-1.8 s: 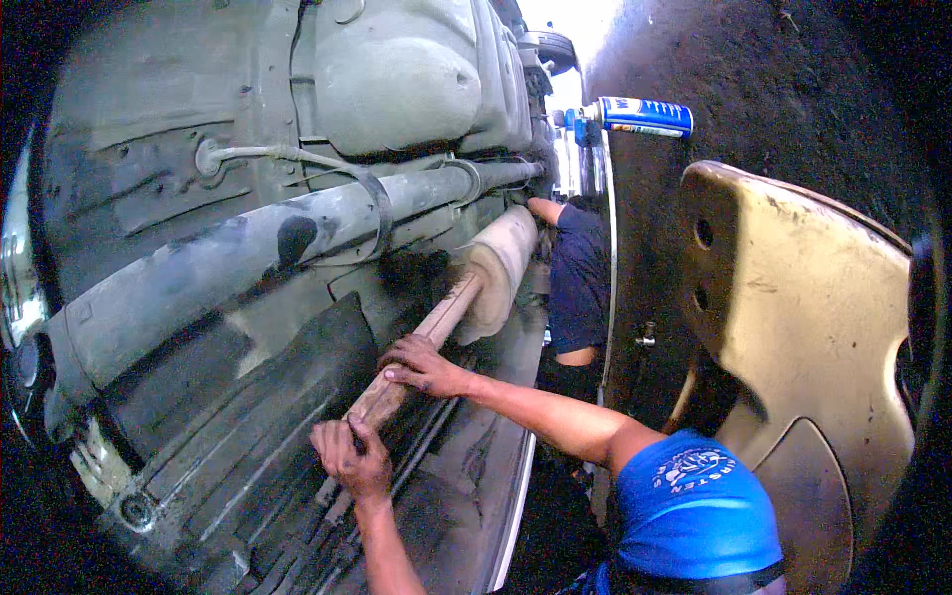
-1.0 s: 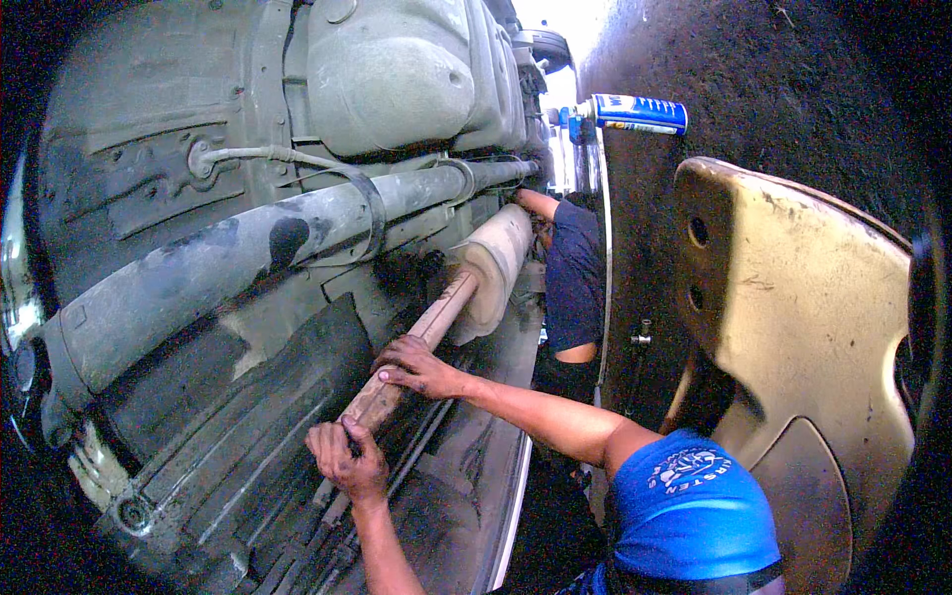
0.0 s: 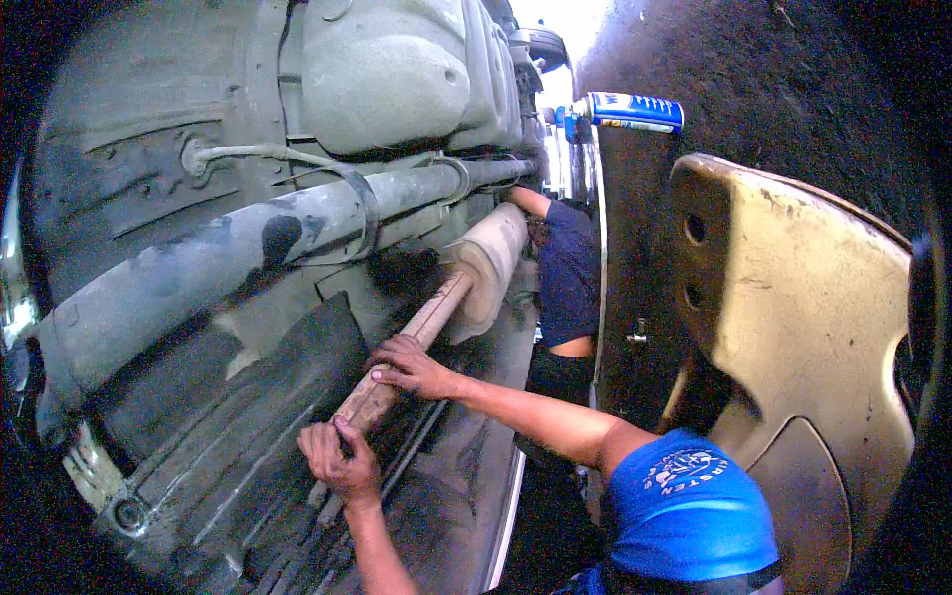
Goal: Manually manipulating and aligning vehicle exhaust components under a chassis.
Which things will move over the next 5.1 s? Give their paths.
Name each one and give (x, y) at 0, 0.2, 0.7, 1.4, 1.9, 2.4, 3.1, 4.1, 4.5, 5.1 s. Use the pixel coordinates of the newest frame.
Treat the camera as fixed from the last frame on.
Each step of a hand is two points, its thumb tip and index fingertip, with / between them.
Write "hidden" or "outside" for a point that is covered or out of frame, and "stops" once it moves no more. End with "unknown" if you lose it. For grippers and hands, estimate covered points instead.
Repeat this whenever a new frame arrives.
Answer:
right hand: (380, 373)/(375, 361) (385, 375)/(374, 356) (380, 375)/(375, 355) (390, 375)/(383, 358) (382, 371)/(370, 351) (383, 375)/(369, 340) (382, 378)/(367, 341) (399, 417)/(366, 354) (390, 415)/(362, 363) (394, 412)/(370, 362)

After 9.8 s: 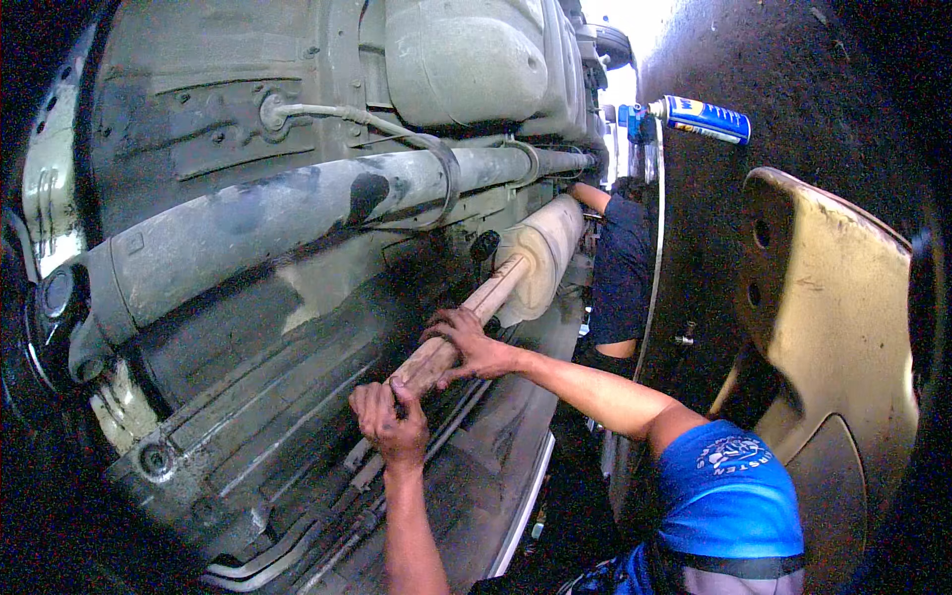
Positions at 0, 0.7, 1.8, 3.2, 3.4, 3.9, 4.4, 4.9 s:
left hand: (394, 381)/(396, 393) (394, 382)/(396, 392) (398, 387)/(397, 394) (411, 387)/(412, 396) (400, 383)/(402, 394) (410, 382)/(410, 393) (395, 388)/(398, 397) (401, 404)/(402, 412)

